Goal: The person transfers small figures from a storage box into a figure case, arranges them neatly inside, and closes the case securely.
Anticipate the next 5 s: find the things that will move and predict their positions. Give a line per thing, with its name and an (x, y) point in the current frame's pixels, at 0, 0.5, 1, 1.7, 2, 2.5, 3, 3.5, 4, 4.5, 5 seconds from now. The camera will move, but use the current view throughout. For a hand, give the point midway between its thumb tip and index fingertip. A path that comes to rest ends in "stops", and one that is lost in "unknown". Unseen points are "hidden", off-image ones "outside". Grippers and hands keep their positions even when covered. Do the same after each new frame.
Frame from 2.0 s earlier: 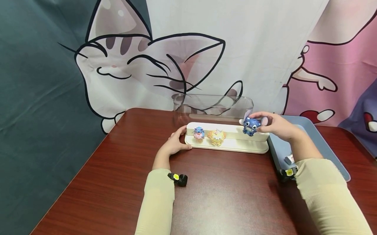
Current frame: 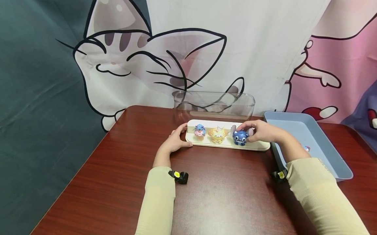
right hand: (243, 137) (244, 136) (247, 138) (246, 138) (246, 137) (253, 129) (289, 125) (303, 143) (300, 153) (306, 153) (309, 148)

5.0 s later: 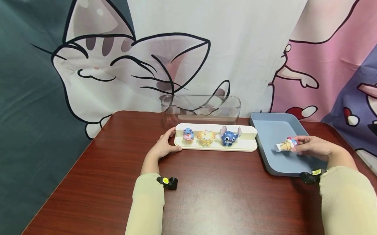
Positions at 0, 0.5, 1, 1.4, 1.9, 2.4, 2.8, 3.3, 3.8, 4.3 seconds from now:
ice cream cone figure: (287, 145) (286, 132) (279, 123) (273, 121) (265, 122) (261, 122) (258, 125) (253, 131) (251, 134) (251, 135)
right hand: (292, 146) (290, 135) (283, 128) (278, 125) (271, 124) (265, 125) (259, 126) (252, 132) (250, 136) (250, 137)

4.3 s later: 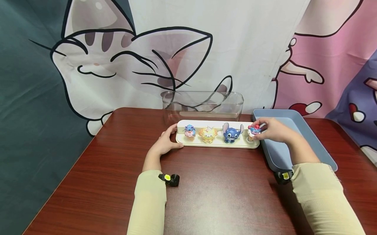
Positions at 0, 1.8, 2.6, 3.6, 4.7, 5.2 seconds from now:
clear plastic case cover: (202, 106) (202, 106) (202, 106) (207, 95) (227, 102) (225, 108)
right hand: (253, 134) (253, 135) (245, 107) (250, 85) (279, 99) (277, 106)

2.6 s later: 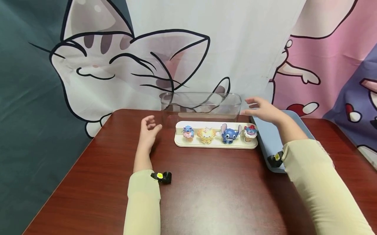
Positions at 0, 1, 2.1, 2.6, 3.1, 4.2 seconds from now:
clear plastic case cover: (200, 108) (205, 96) (224, 102) (223, 109) (221, 114) (219, 125)
left hand: (157, 122) (161, 100) (173, 102) (174, 105) (175, 108) (178, 120)
right hand: (243, 108) (247, 86) (276, 100) (274, 106) (269, 110) (261, 118)

